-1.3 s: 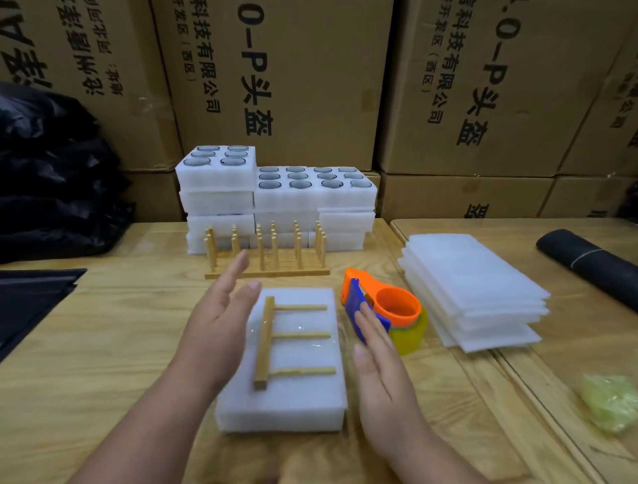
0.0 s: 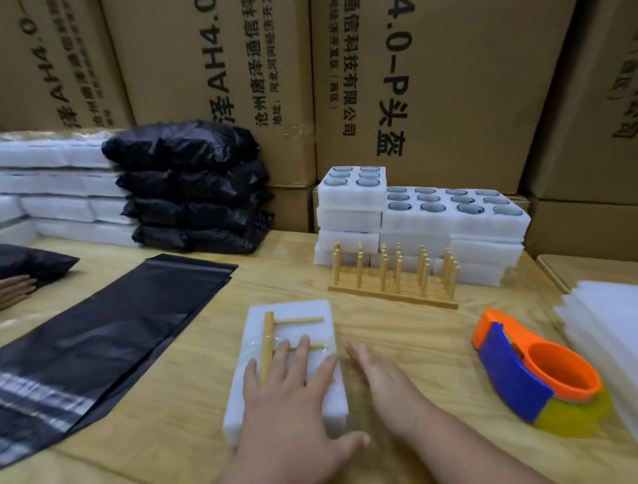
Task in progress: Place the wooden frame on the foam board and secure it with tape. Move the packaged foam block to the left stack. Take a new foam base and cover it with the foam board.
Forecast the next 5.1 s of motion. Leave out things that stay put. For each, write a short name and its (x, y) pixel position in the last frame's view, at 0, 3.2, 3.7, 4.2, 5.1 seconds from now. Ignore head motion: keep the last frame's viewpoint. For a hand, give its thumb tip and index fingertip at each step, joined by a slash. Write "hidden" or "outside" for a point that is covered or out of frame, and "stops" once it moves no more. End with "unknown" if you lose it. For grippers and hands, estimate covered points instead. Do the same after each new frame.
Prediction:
taped white foam package with wooden frame: (287, 367) (288, 237) stops
white foam base holding six glass cups: (353, 187) (361, 169) (385, 238) (407, 364) (404, 386)
left hand: (374, 437)/(349, 341) (352, 191)/(360, 179) (374, 309)/(385, 284) (432, 420)/(398, 419) (355, 337)/(370, 327)
right hand: (351, 350)/(327, 355) (369, 352)/(358, 353) (411, 354)/(410, 324) (443, 341)/(445, 324) (431, 344)/(432, 321)

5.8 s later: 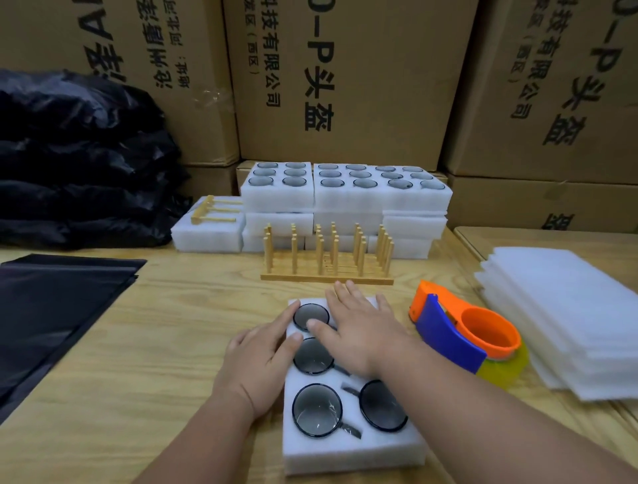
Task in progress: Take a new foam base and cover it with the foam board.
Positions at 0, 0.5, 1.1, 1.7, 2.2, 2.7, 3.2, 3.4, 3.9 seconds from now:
white foam base holding six glass cups: (346, 377) (345, 376) (342, 381) (345, 376) (343, 377) (344, 378) (346, 376) (353, 440) (355, 455)
thin white foam board: (568, 292) (568, 292) (568, 292) (568, 292) (585, 298) (589, 290) (451, 277) (370, 354) (349, 367)
left hand: (293, 327)/(298, 296) (292, 332)/(300, 297) (280, 331)/(298, 311) (281, 331)/(299, 304) (285, 332)/(306, 304) (283, 331)/(303, 306) (282, 330)/(297, 306) (279, 323)/(296, 305) (275, 323)/(306, 313)
right hand: (312, 318)/(327, 284) (330, 302)/(341, 269) (279, 284)/(296, 301) (329, 276)/(324, 271) (568, 284)/(630, 295) (581, 276)/outside (474, 244)/(453, 260) (398, 316)/(387, 333) (369, 336)/(409, 354)

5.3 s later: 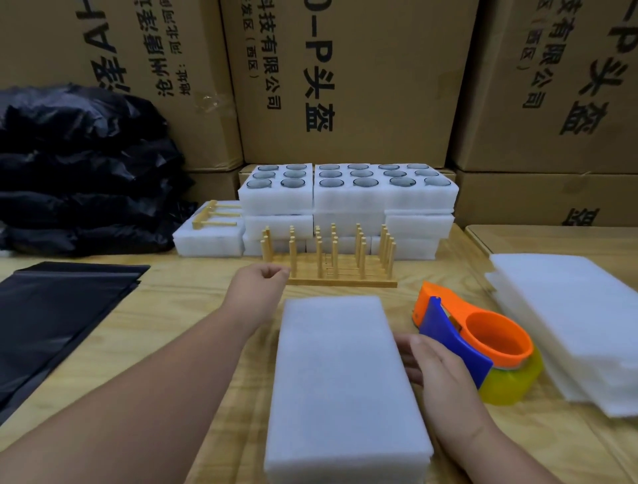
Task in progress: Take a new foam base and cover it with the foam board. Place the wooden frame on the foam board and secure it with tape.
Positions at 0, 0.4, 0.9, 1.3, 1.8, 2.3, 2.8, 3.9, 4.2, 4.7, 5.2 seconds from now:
white foam base holding six glass cups: (347, 471) (347, 471) (347, 471) (347, 471) (347, 471) (347, 471) outside outside stops
thin white foam board: (342, 374) (342, 374) (342, 374) (342, 374) (342, 374) (342, 374) (360, 384) outside stops
three-peg wooden frame: (293, 271) (297, 268) (295, 263) (298, 235) (334, 347) (329, 352) (341, 359) stops
orange and blue tape dispenser: (477, 341) (477, 341) (477, 341) (477, 341) (477, 341) (477, 341) (477, 341) (490, 263) (455, 271) (466, 323) (500, 337)
left hand: (286, 268)/(291, 272) (310, 262)/(302, 244) (310, 260)/(291, 244) (293, 209)/(296, 210) (354, 316)/(367, 303) (312, 302)/(306, 268) (300, 349)/(306, 318) (294, 319)/(300, 280) (497, 384)/(381, 236) (504, 442)/(395, 292) (379, 389)/(338, 192)
right hand: (415, 340)/(386, 341) (420, 338)/(388, 345) (420, 336)/(387, 346) (420, 335)/(388, 349) (421, 333)/(390, 350) (416, 335)/(387, 349) (428, 344)/(392, 341) (506, 252)/(480, 251) (517, 271)/(450, 244) (534, 288)/(442, 281) (495, 444)/(484, 339)

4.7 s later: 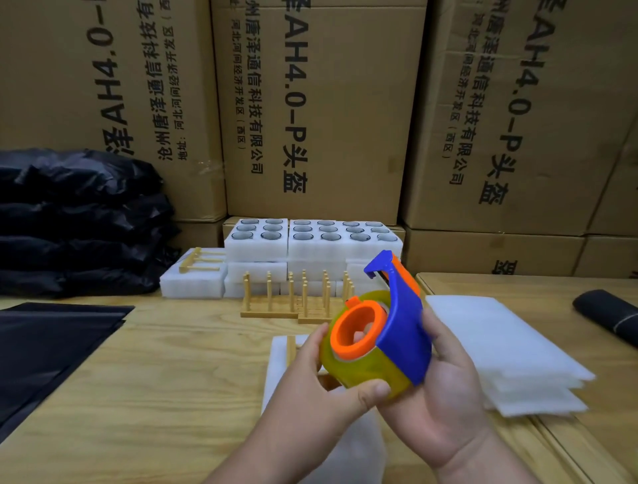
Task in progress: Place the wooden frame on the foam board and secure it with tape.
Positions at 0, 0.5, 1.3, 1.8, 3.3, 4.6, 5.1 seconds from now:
orange and blue tape dispenser: (379, 331) (390, 334) (392, 359) (379, 370) (381, 356) (391, 284) (331, 272)
left hand: (395, 399)/(342, 317) (310, 332)/(300, 254) (325, 365)/(353, 338) (323, 358)/(362, 330) (351, 350)/(358, 355) (240, 345)/(241, 354) (252, 378)/(258, 382)
right hand: (417, 310)/(368, 307) (387, 397)/(384, 338) (399, 409)/(397, 383) (392, 424)/(383, 392) (387, 411)/(396, 394) (366, 246)/(397, 264) (283, 245)/(314, 251)

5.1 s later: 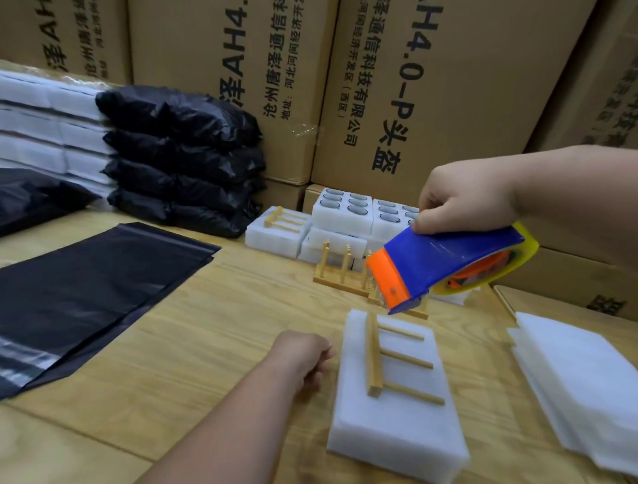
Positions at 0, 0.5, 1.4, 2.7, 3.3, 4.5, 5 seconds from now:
orange and blue tape dispenser: (454, 261) (443, 261) (448, 274) (492, 337) (564, 377) (562, 452) (573, 458)
left hand: (328, 342)/(334, 347) (320, 351)/(323, 357) (334, 355)/(317, 352) (439, 386)/(403, 307) (442, 396)/(400, 326) (452, 432)/(445, 353) (453, 430)/(445, 355)
right hand: (406, 222)/(435, 236) (398, 224)/(427, 237) (404, 236)/(429, 249) (450, 289)/(486, 308) (535, 324)/(572, 359) (547, 405)/(558, 431) (554, 404)/(548, 420)

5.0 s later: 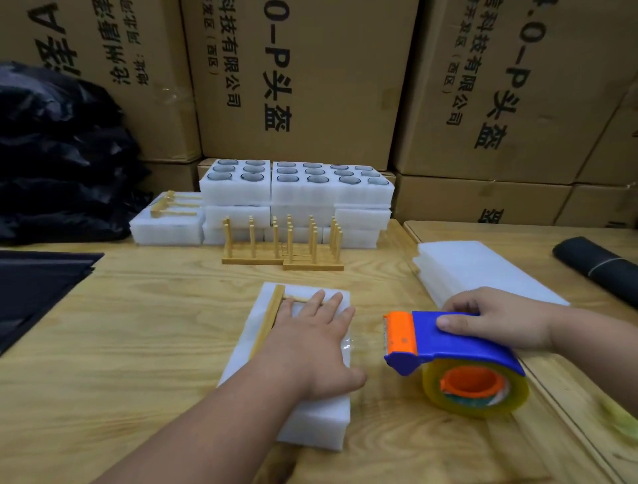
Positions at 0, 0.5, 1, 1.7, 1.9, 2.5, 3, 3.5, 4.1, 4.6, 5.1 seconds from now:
orange and blue tape dispenser: (457, 357) (454, 356) (446, 363) (397, 331) (371, 358) (438, 307) (379, 305) (398, 313) stops
left hand: (364, 368)/(352, 300) (366, 370)/(352, 301) (375, 372)/(351, 302) (380, 382)/(358, 304) (379, 381)/(363, 322) (377, 382)/(350, 300) (380, 390)/(350, 301) (377, 385)/(349, 300) (367, 395)/(355, 302) (338, 308)/(360, 267) (342, 455)/(341, 368)
right hand: (435, 318)/(439, 331) (478, 378)/(440, 319) (431, 328)/(452, 348) (345, 304)/(368, 300) (324, 307)/(343, 306) (402, 278)/(420, 275) (370, 294)/(376, 285) (360, 340)/(346, 348) (353, 318)/(352, 340) (357, 332)/(357, 347) (332, 331)/(335, 343)

